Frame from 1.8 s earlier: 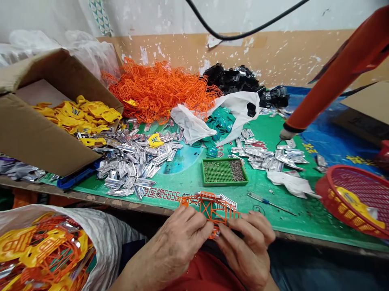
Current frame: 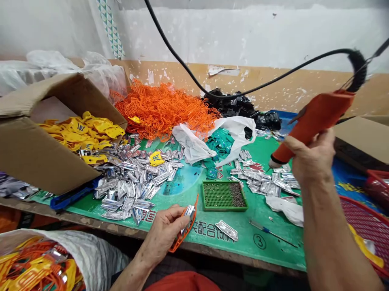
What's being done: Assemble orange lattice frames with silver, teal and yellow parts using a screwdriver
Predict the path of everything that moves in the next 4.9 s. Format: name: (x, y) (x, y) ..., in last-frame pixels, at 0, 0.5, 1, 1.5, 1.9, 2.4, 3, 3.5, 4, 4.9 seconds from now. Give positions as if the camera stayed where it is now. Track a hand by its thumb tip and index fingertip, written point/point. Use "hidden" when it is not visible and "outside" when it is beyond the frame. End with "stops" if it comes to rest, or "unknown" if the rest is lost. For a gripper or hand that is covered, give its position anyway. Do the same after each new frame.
orange lattice frame with silver and teal parts: (186, 224) (186, 220) (188, 213) (189, 213) (190, 214) (190, 215) (190, 215) (191, 216) (190, 215) (190, 207)
orange electric screwdriver: (311, 125) (260, 136) (246, 151) (246, 155) (246, 156) (233, 151) (219, 149) (222, 153) (220, 156) (239, 157)
left hand: (193, 215)/(195, 223) (194, 211)/(199, 216) (195, 205)/(200, 210) (195, 206)/(200, 209) (197, 207)/(204, 206) (199, 207)/(204, 205) (199, 207)/(205, 204) (202, 208)/(206, 209) (198, 207)/(204, 207) (194, 198)/(198, 194)
right hand: (287, 135)/(312, 117) (235, 156)/(242, 150) (225, 174)/(232, 162) (223, 175)/(228, 166) (224, 175)/(231, 166) (227, 165)/(236, 143) (211, 167)/(221, 148) (207, 175)/(218, 154) (212, 179)/(225, 152) (230, 177)/(239, 162)

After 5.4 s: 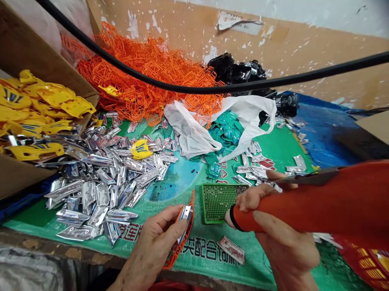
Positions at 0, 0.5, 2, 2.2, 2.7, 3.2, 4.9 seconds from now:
orange lattice frame with silver and teal parts: (183, 230) (183, 231) (188, 245) (189, 244) (188, 245) (188, 248) (139, 263)
left hand: (190, 217)/(195, 206) (189, 219)/(192, 214) (193, 229)/(198, 228) (193, 228)/(199, 228) (194, 229)/(200, 229) (198, 229)/(200, 235) (121, 222)/(150, 226)

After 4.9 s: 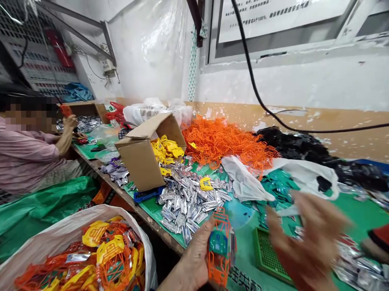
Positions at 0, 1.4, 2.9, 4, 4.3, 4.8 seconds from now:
orange lattice frame with silver and teal parts: (220, 247) (252, 243) outside outside outside (243, 280)
orange electric screwdriver: (378, 242) (378, 242) (378, 242) (378, 242) outside (370, 206)
yellow plastic hood piece: hidden (290, 270) (251, 252) (251, 254) (252, 256) (247, 249)
left hand: (215, 215)/(225, 229) (259, 276)/(288, 258) (255, 256)/(259, 258) (256, 257)/(255, 265) (259, 260)/(257, 270) (252, 252)/(252, 267)
right hand: (272, 213)/(287, 198) outside/(288, 247) (261, 256)/(252, 242) outside outside (303, 219)/(308, 216)

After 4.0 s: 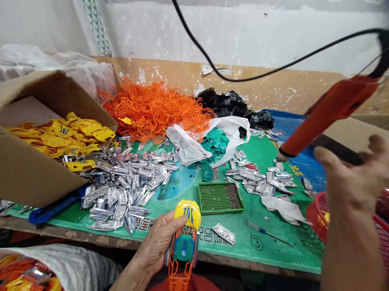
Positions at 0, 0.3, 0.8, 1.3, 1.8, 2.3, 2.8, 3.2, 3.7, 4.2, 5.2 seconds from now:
orange lattice frame with silver and teal parts: (182, 253) (184, 251) (182, 240) (184, 232) (185, 229) (185, 234) (187, 241) (186, 244) (187, 245) (188, 248) (189, 233)
orange electric screwdriver: (325, 115) (314, 108) (258, 140) (246, 166) (248, 167) (251, 169) (242, 169) (232, 169) (231, 170) (236, 172) (253, 171)
yellow plastic hood piece: (188, 215) (189, 216) (186, 210) (188, 206) (189, 204) (189, 207) (192, 211) (190, 213) (191, 213) (191, 214) (189, 205)
left hand: (191, 216)/(193, 221) (193, 217)/(195, 223) (189, 212)/(192, 222) (191, 206)/(194, 219) (193, 204)/(194, 217) (194, 207)/(197, 217) (196, 211)/(199, 221) (195, 212)/(199, 220) (195, 213)/(199, 222) (197, 216)/(201, 225) (193, 206)/(195, 217)
right hand: (315, 152)/(367, 130) (281, 127)/(292, 120) (221, 168)/(225, 164) (219, 179)/(226, 165) (218, 181)/(225, 168) (218, 184)/(224, 172) (227, 173)/(240, 147) (208, 179)/(225, 150) (204, 183)/(220, 153) (203, 188)/(220, 159) (222, 185)/(233, 164)

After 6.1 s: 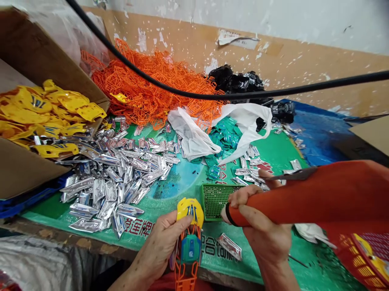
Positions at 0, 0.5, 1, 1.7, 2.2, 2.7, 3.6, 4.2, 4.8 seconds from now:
orange lattice frame with silver and teal parts: (189, 251) (186, 255) (186, 255) (186, 255) (186, 255) (184, 258) (185, 257) (183, 258) (183, 260)
orange electric screwdriver: (310, 198) (302, 212) (296, 212) (293, 213) (298, 207) (312, 217) (315, 221) stops
right hand: (242, 201)/(254, 181) (237, 210)/(265, 168) (227, 212)/(254, 168) (225, 215)/(243, 177) (223, 210)/(245, 172) (224, 217)/(252, 173) (225, 220)/(255, 171) (226, 218)/(254, 172) (218, 219)/(242, 180)

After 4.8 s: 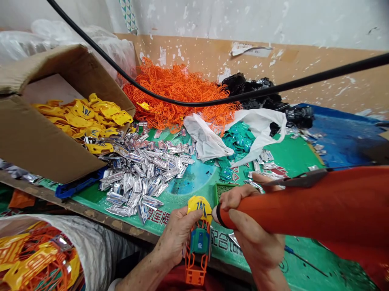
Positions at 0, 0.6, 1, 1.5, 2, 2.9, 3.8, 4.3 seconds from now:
orange lattice frame with silver and teal parts: (198, 244) (198, 244) (200, 239) (199, 232) (199, 233) (196, 235) stops
orange electric screwdriver: (310, 206) (320, 206) (322, 196) (307, 195) (308, 202) (281, 197) (278, 191) (279, 192)
yellow plastic hood piece: (199, 209) (201, 208) (203, 207) (204, 202) (206, 204) (204, 206) stops
left hand: (209, 210)/(207, 214) (207, 210)/(206, 216) (203, 206)/(205, 208) (204, 202)/(203, 207) (200, 202)/(201, 206) (198, 202)/(201, 206) (198, 201)/(201, 209) (199, 203)/(201, 210)
right hand: (230, 204)/(252, 175) (252, 200)/(284, 166) (255, 196)/(270, 173) (247, 199)/(260, 177) (244, 201)/(251, 189) (236, 192)/(265, 158) (217, 191)/(243, 160) (216, 192)/(241, 165)

